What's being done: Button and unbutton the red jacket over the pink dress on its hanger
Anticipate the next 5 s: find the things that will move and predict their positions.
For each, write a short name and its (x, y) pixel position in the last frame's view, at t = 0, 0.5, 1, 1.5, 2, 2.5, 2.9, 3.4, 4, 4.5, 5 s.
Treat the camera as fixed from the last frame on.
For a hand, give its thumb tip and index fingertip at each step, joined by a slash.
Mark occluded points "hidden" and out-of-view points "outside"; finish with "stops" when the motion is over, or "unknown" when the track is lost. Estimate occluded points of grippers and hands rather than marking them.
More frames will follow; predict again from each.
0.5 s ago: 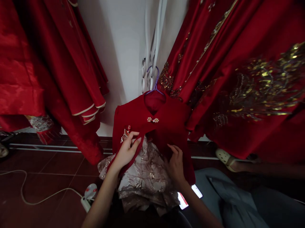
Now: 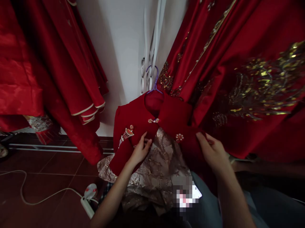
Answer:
red jacket: (152, 127) (153, 136) stops
left hand: (151, 141)/(148, 133) (140, 136)/(142, 135) (137, 134)/(138, 133) (131, 132)/(128, 129) (132, 132)/(131, 128) (132, 131)/(131, 128) (132, 132)/(131, 128) (132, 132)/(131, 129) (131, 154)/(137, 149) (135, 149)/(136, 148) (138, 150)/(138, 146)
right hand: (191, 135)/(188, 140) (151, 169)/(148, 161) (138, 137)/(141, 133) (136, 135)/(139, 132) (134, 130)/(136, 128) (135, 130)/(136, 129) (136, 131)/(136, 129) (136, 129)/(136, 128) (145, 152)/(146, 149) (140, 149)/(144, 148) (140, 146)/(143, 146)

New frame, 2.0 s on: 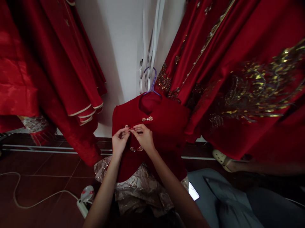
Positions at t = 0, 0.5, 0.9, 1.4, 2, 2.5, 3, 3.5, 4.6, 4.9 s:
left hand: (130, 133)/(128, 129) (130, 132)/(129, 129) (130, 133)/(129, 129) (129, 133)/(129, 130) (129, 155)/(135, 150) (132, 150)/(134, 149) (135, 151)/(135, 147) (134, 152)/(135, 148) (135, 155)/(136, 152) (136, 153)/(135, 151)
right hand: (132, 131)/(134, 129) (133, 131)/(134, 130) (133, 132)/(133, 130) (134, 130)/(133, 129) (143, 154)/(143, 150) (137, 151)/(141, 150) (138, 147)/(140, 148) (139, 150)/(141, 147) stops

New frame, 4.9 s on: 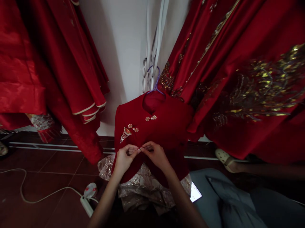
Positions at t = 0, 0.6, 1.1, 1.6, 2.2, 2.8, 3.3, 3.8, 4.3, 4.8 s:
red jacket: (152, 136) (154, 136) (154, 136) (154, 137) (155, 137) (152, 137) (153, 121) (155, 113) (114, 156) (114, 156)
pink brocade dress: (145, 187) (145, 187) (145, 187) (145, 187) (145, 187) (145, 187) (145, 187) (155, 158) (155, 158) (153, 158)
left hand: (140, 151)/(138, 149) (138, 143)/(136, 141) (133, 129)/(135, 129) (145, 124)/(146, 124) (154, 120)/(155, 121) (130, 110)/(132, 96) (124, 111)/(125, 100) unknown
right hand: (142, 149)/(143, 148) (145, 151)/(145, 149) (148, 155)/(146, 152) (152, 161)/(150, 159) (156, 152)/(153, 151) (155, 108)/(169, 102) (165, 110)/(175, 109) (182, 107)/(182, 112) (180, 104)/(179, 103) (193, 116)/(191, 116)

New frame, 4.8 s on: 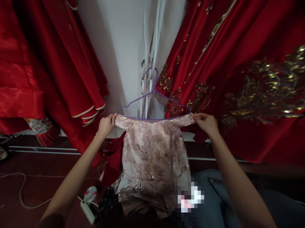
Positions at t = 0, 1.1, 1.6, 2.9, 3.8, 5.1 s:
red jacket: (113, 160) (113, 160) (113, 160) (113, 160) (115, 162) (130, 140)
pink brocade dress: (154, 161) (156, 166) (157, 166) (162, 163) (160, 163) (159, 181)
purple hanger: (154, 94) (151, 95) (151, 95) (162, 94) (158, 94) (155, 91)
left hand: (117, 117)/(115, 120) (149, 134)/(147, 135) (148, 134)/(146, 135) (117, 121)/(118, 120) (124, 141)/(121, 139) (141, 106)/(137, 108)
right hand: (194, 117)/(193, 118) (201, 119)/(200, 118) (205, 118)/(205, 118) (189, 99)/(188, 101) (181, 106)/(180, 106) (154, 110)/(156, 109)

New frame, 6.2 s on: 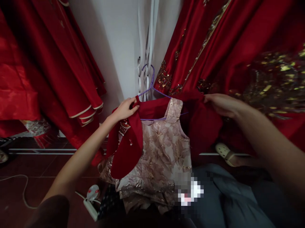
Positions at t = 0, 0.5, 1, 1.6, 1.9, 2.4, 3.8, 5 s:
red jacket: (148, 117) (153, 125) (152, 130) (152, 130) (152, 132) (152, 135) (152, 129) (152, 136)
left hand: (139, 107)/(136, 107) (139, 111)/(138, 108) (150, 125)/(151, 120) (151, 127)/(148, 124) (151, 128)/(151, 126) (153, 129)/(152, 128) (152, 137)/(153, 132) (134, 135)/(131, 133)

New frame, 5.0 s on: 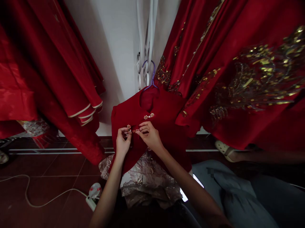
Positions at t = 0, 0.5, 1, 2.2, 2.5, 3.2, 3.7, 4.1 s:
left hand: (131, 132)/(128, 130) (133, 133)/(132, 129) (132, 131)/(132, 128) (131, 153)/(131, 148) (132, 149)/(132, 147) (133, 148)/(132, 144) (133, 148)/(133, 144) (133, 148)/(135, 145)
right hand: (138, 132)/(140, 127) (137, 131)/(136, 126) (136, 131)/(135, 126) (150, 148)/(149, 144) (149, 152)/(150, 148) (138, 146)/(137, 147) stops

